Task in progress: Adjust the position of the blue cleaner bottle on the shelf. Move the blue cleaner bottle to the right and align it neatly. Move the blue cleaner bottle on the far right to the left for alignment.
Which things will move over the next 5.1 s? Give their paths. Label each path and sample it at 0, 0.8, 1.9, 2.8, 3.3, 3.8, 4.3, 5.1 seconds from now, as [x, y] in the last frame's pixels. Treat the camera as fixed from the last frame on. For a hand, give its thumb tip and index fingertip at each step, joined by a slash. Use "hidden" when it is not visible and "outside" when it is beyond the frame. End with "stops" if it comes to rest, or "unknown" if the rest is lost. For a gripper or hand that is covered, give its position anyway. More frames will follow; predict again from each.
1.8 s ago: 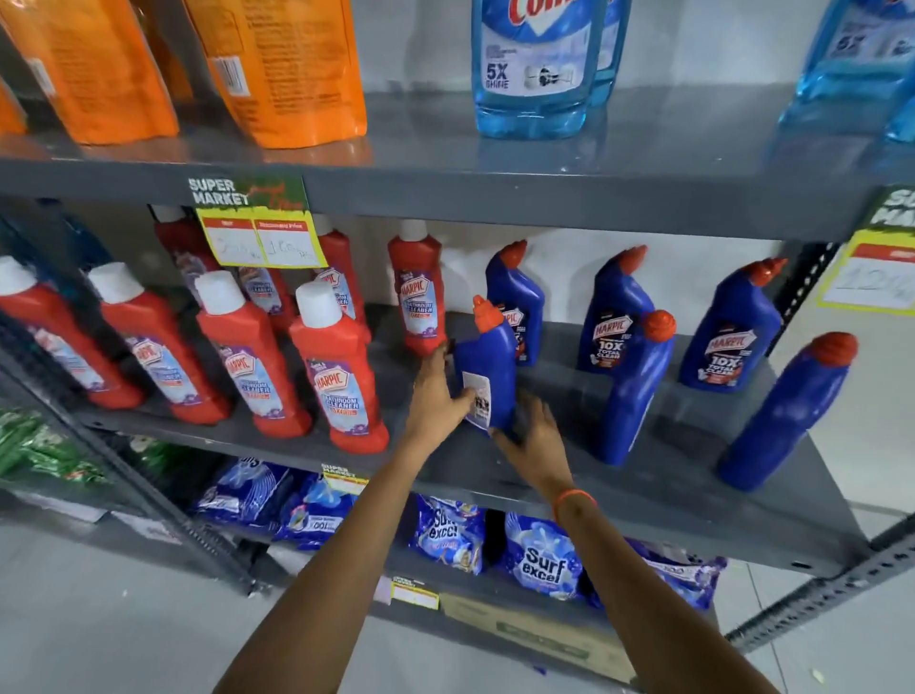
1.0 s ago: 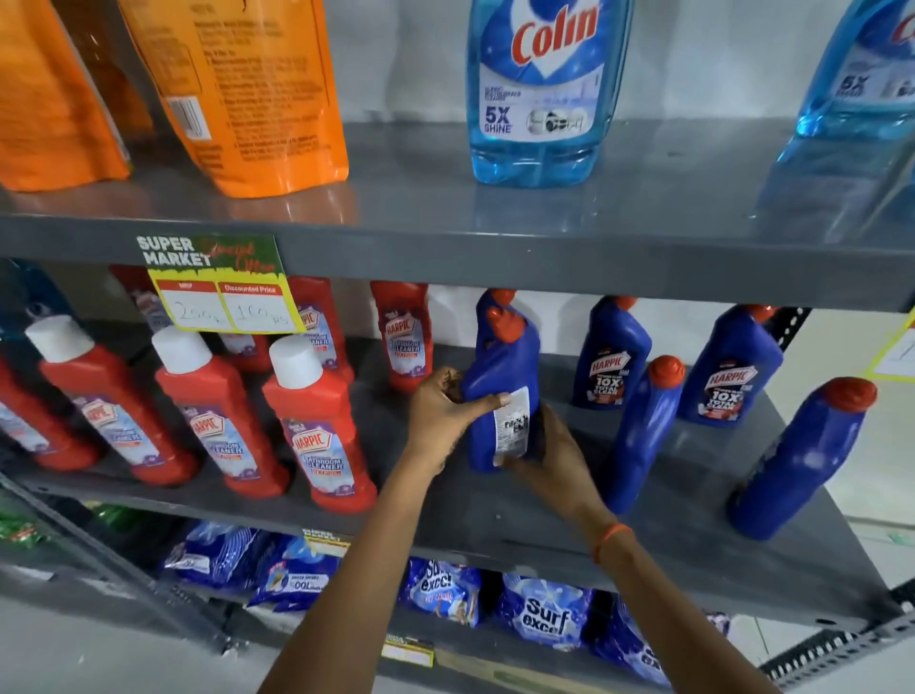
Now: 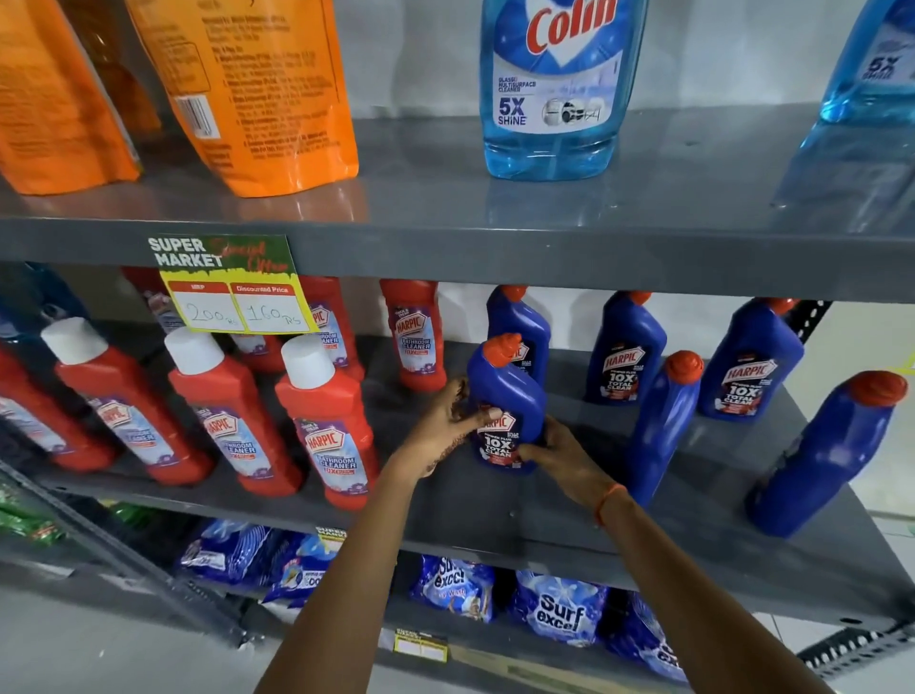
blue Harpic bottle with red cap: [662, 428] [662, 428] [657, 421] [648, 409] [651, 421] [657, 418] [664, 421] [664, 421]
left hand: [498, 417]/[487, 384] [645, 424]/[604, 387] [680, 413]/[642, 423] [669, 390]/[649, 363] [655, 415]/[655, 371] [669, 419]/[638, 340] [882, 460]/[822, 389] [886, 434]/[812, 426]
right hand: [514, 458]/[513, 423] [664, 478]/[670, 444] [637, 489]/[675, 437] [634, 487]/[672, 446] [654, 475]/[672, 432] [654, 472]/[686, 437] [832, 500]/[879, 477] [786, 497]/[827, 460]

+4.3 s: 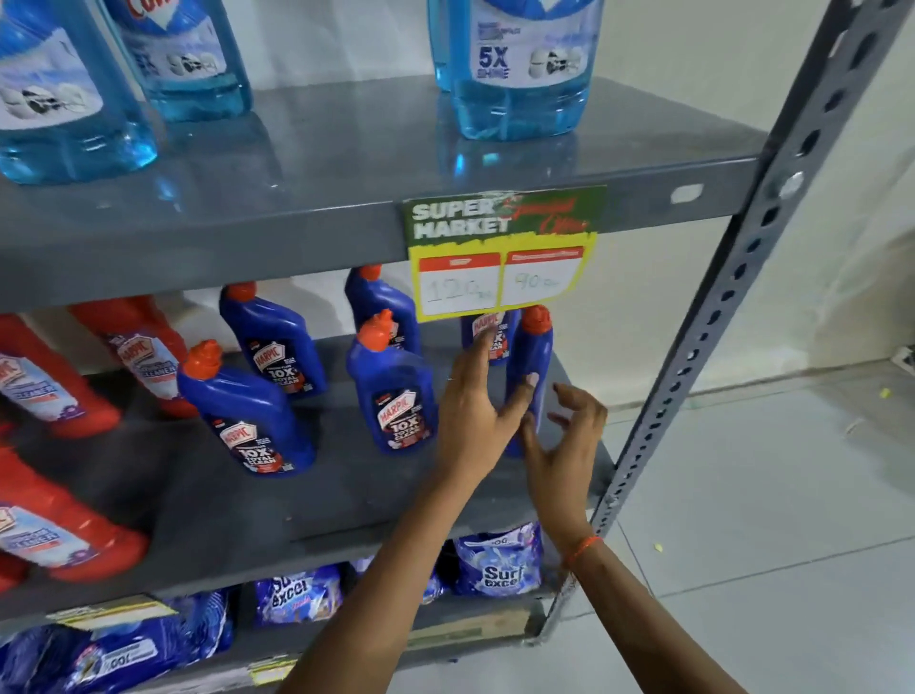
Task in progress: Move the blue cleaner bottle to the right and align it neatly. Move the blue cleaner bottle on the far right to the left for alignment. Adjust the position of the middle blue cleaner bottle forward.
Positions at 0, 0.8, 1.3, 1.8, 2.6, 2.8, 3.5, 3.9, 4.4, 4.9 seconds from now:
blue Harpic bottle with red cap: [528, 378] [526, 369] [532, 368] [533, 376] [517, 373] [515, 373] [534, 406] stops
left hand: [531, 379]/[493, 330] [552, 353]/[510, 360] [539, 349]/[513, 331] [569, 352]/[538, 348] [507, 379]/[507, 345] [507, 429]/[506, 390] [523, 472]/[510, 440] [528, 481]/[509, 441] [396, 454]/[389, 460] [408, 444]/[390, 419]
right hand: [525, 419]/[550, 390] [510, 424]/[539, 383] [523, 407]/[558, 371] [521, 423]/[556, 409] [522, 418]/[543, 389] [529, 416]/[541, 382] [561, 449]/[552, 429] [558, 452]/[563, 428] [436, 452]/[429, 438] [418, 419]/[433, 403]

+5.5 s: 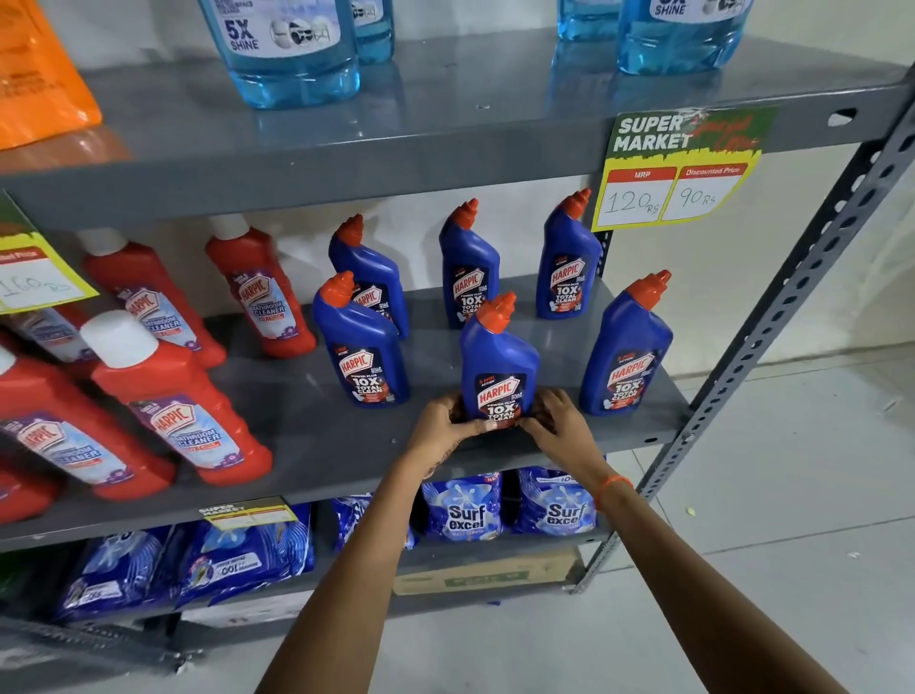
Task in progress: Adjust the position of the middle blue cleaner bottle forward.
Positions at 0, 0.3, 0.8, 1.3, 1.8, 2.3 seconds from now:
blue Harpic bottle with red cap: [360, 345] [360, 345] [360, 345] [366, 345] [366, 375] [365, 383]
left hand: [493, 428]/[483, 404] [493, 428]/[484, 406] [445, 383]/[438, 380] [377, 398]/[340, 372] [362, 433]/[355, 412] [362, 443]/[353, 425]
right hand: [520, 422]/[525, 400] [511, 427]/[521, 403] [499, 403]/[502, 428] [377, 395]/[401, 364] [384, 422]/[397, 393] [384, 434]/[398, 403]

